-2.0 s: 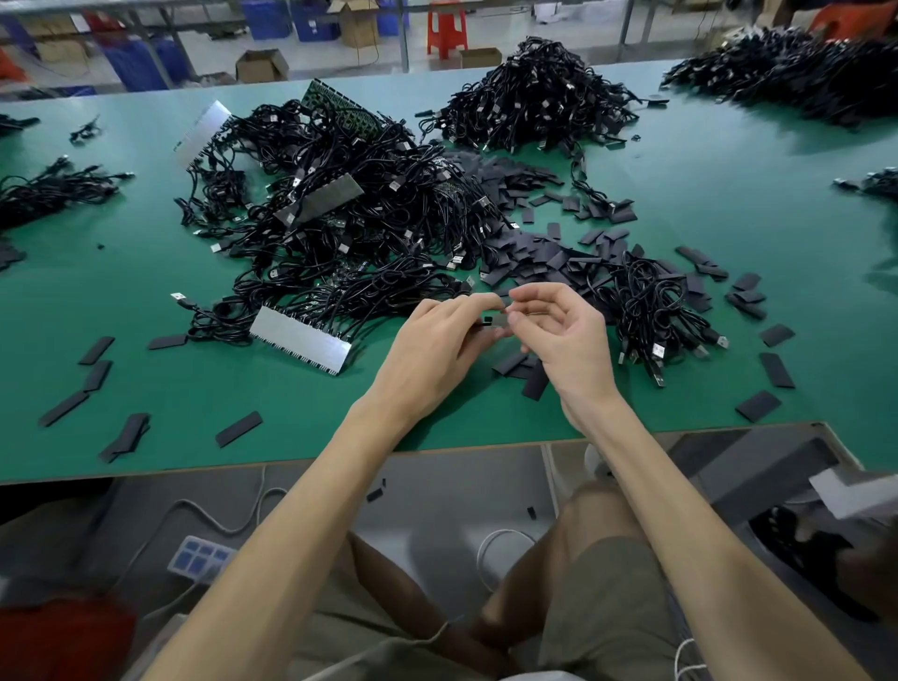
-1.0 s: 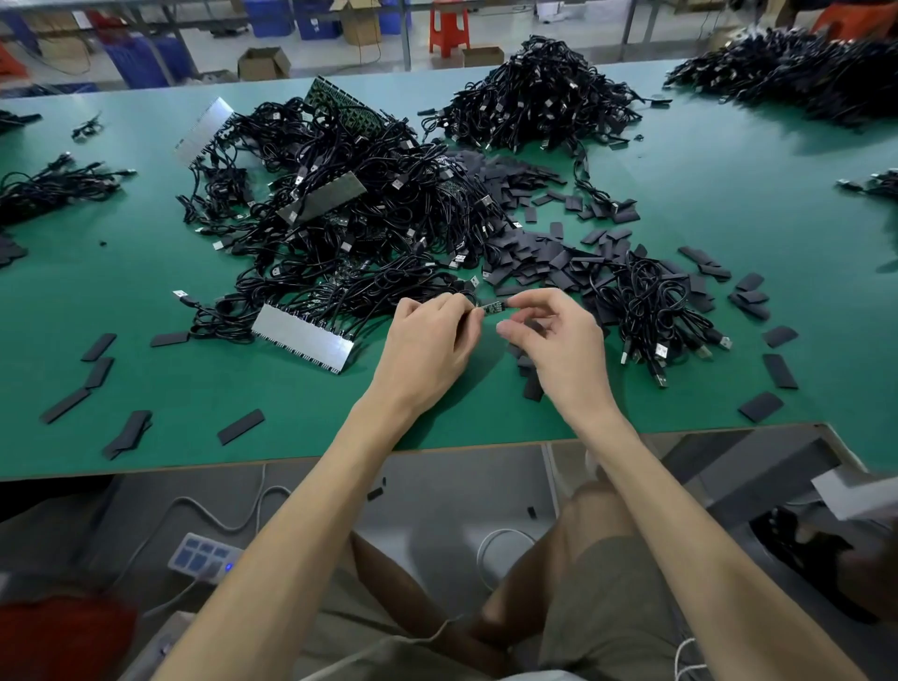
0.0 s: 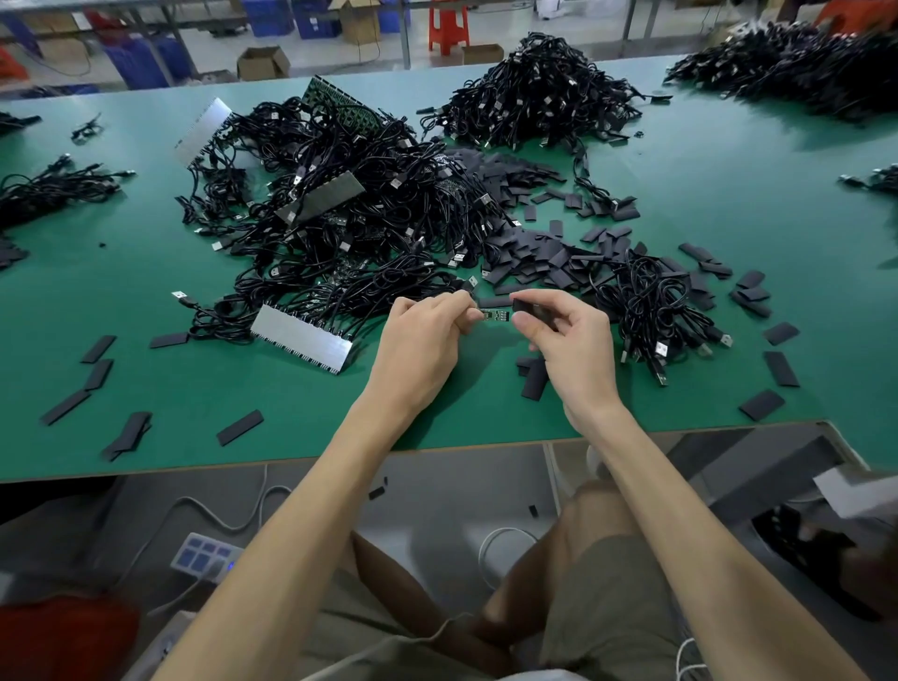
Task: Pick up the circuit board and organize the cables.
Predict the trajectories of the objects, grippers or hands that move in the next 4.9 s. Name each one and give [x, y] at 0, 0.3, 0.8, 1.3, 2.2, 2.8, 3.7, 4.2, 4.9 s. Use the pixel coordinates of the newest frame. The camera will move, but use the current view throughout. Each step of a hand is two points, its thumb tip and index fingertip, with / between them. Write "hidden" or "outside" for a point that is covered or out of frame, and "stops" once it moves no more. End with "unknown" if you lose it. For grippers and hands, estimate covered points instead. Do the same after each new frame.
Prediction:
flat black sleeve: [530, 309] [527, 314] [523, 315] [510, 321] [510, 322] [505, 325] [513, 319] [509, 322] [505, 306]
left hand: [451, 310]/[463, 324] [446, 310]/[457, 325] [447, 309]/[456, 327] [459, 313]/[464, 330] [477, 307]/[476, 326] [470, 313]/[475, 329] [471, 311]/[477, 311] [470, 313]/[477, 317] [465, 306]/[473, 313]
right hand: [514, 317]/[513, 295] [512, 317]/[510, 299] [510, 327]/[503, 302] [492, 332]/[488, 304] [494, 331]/[491, 311] [493, 334]/[491, 312] [499, 325]/[495, 307] [495, 329]/[490, 310] [508, 314]/[507, 298]

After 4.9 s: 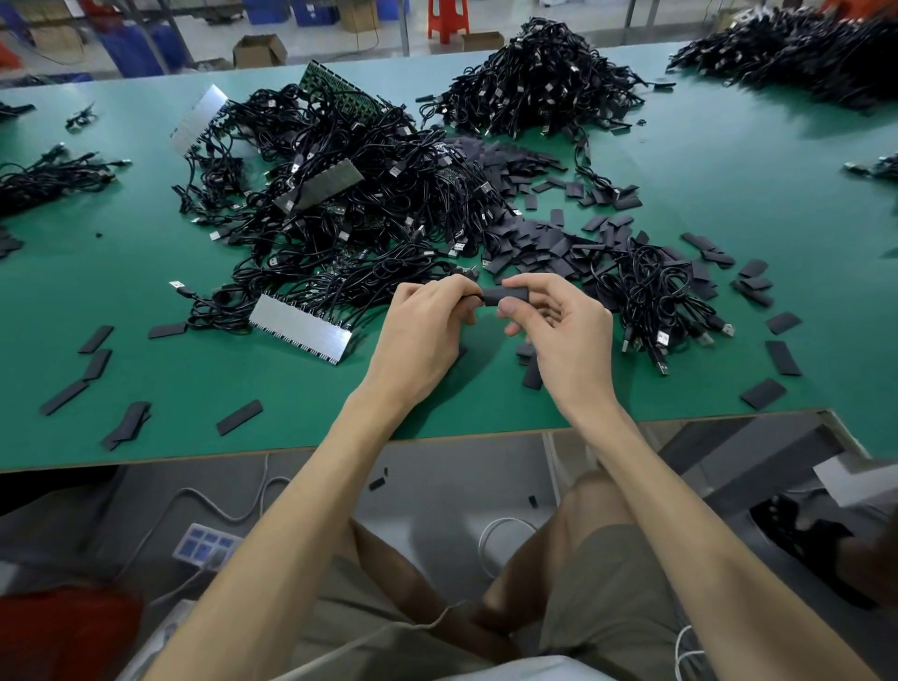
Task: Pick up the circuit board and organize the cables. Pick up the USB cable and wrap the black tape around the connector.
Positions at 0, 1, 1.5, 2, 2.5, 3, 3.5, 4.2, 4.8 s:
black USB cable with small circuit board: [477, 296] [486, 294] [481, 293] [546, 233] [606, 259] hidden hidden hidden hidden
flat black sleeve: [505, 295] [512, 294] [523, 279] [606, 233] hidden hidden hidden hidden hidden
silver circuit board panel with cables: [300, 329] [300, 329] [300, 329] [300, 329] [300, 329] [300, 329] [300, 329] [300, 329] [327, 340]
left hand: [465, 295]/[473, 302] [477, 300]/[477, 303] [475, 304]/[475, 293] [522, 249]/[530, 239] [528, 261]/[548, 234] [429, 328]/[428, 311] [430, 326]/[433, 311] [355, 310]/[372, 290] [405, 356]/[400, 311]
right hand: [507, 303]/[507, 286] [537, 285]/[519, 283] [545, 275]/[533, 272] [492, 321]/[492, 300] [502, 326]/[493, 307] [525, 297]/[524, 281] [517, 301]/[518, 286] [508, 310]/[503, 294] [491, 329]/[485, 316]

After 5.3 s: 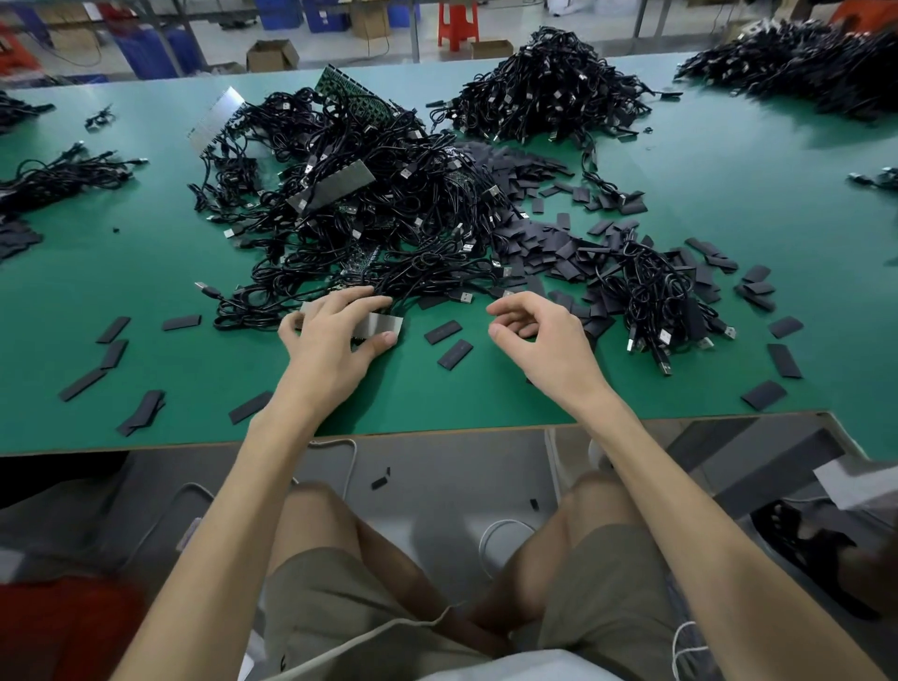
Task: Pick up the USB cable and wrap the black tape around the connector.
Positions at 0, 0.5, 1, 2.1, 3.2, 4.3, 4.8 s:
silver circuit board panel with cables: [354, 324] [407, 338] [419, 340] [435, 340] [447, 354] stops
left hand: [390, 331]/[388, 300] [445, 350]/[431, 312] [443, 352]/[429, 323] [437, 341]/[444, 325] [445, 349]/[445, 351] [437, 343]/[439, 354] [435, 339]/[435, 356]
right hand: [496, 328]/[490, 315] [489, 336]/[484, 316] [481, 349]/[460, 318] [467, 340]/[471, 333] [496, 348]/[474, 356] [493, 341]/[476, 356] [472, 336]/[469, 357]

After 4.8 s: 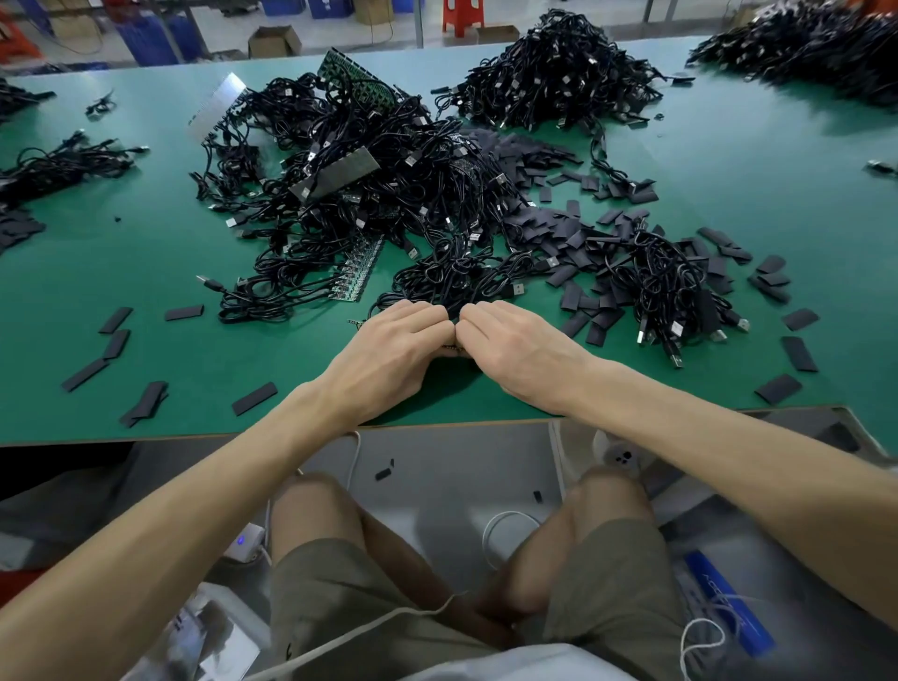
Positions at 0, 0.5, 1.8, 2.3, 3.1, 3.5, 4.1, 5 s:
silver circuit board panel with cables: [449, 348] hidden [345, 296] [341, 285] [349, 295] stops
black USB cable with small circuit board: hidden hidden [547, 259] [640, 245] [534, 248] [476, 290] [486, 291] [488, 282]
flat black sleeve: hidden hidden [456, 306] [456, 306] [464, 307] [458, 291] [466, 292] [467, 284]
left hand: [441, 329]/[441, 347] [461, 342]/[445, 345] [407, 297]/[418, 293] [402, 275]/[414, 271] [462, 305]/[459, 300] [453, 281]/[447, 287] [466, 292]/[474, 274] [462, 295]/[463, 268]
right hand: [478, 327]/[475, 348] [504, 309]/[484, 322] [542, 259]/[537, 251] [643, 241]/[640, 229] [539, 253]/[539, 251] [489, 298]/[489, 288] [496, 299]/[500, 297] [491, 292]/[496, 279]

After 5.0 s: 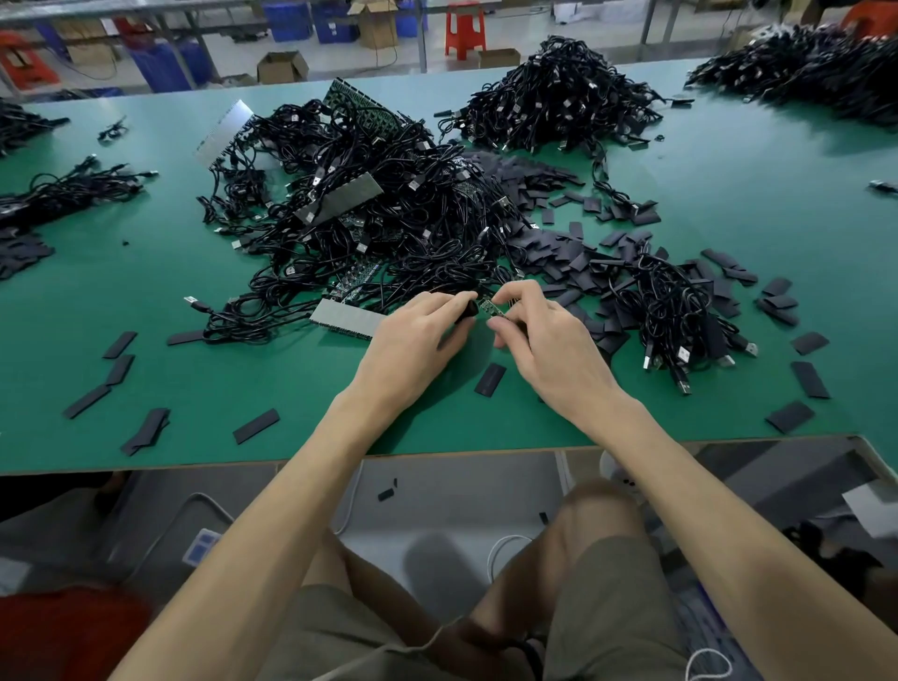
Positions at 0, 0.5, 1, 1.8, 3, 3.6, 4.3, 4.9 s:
left hand: [464, 320]/[466, 293] [462, 320]/[468, 302] [459, 318]/[469, 295] [452, 324]/[474, 296] [453, 327]/[484, 307] [449, 328]/[482, 302] [459, 321]/[469, 299] [457, 323]/[472, 308]

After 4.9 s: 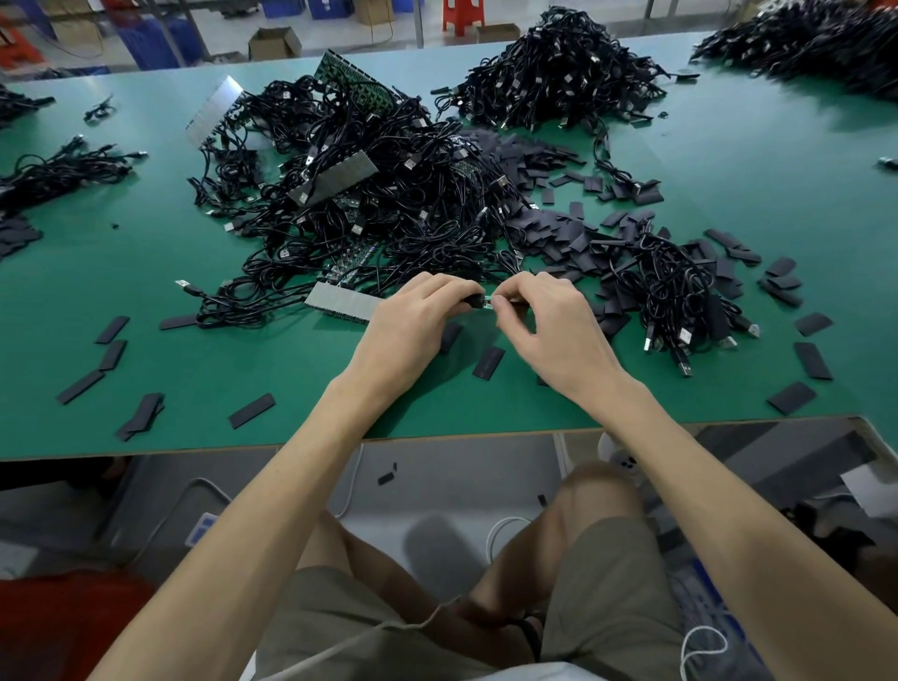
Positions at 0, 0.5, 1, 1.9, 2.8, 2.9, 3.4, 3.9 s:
left hand: [456, 306]/[471, 290] [461, 305]/[472, 294] [459, 301]/[467, 292] [460, 310]/[465, 295] [468, 309]/[469, 300] [467, 310]/[470, 301] [466, 309]/[477, 299] [465, 317]/[476, 308]

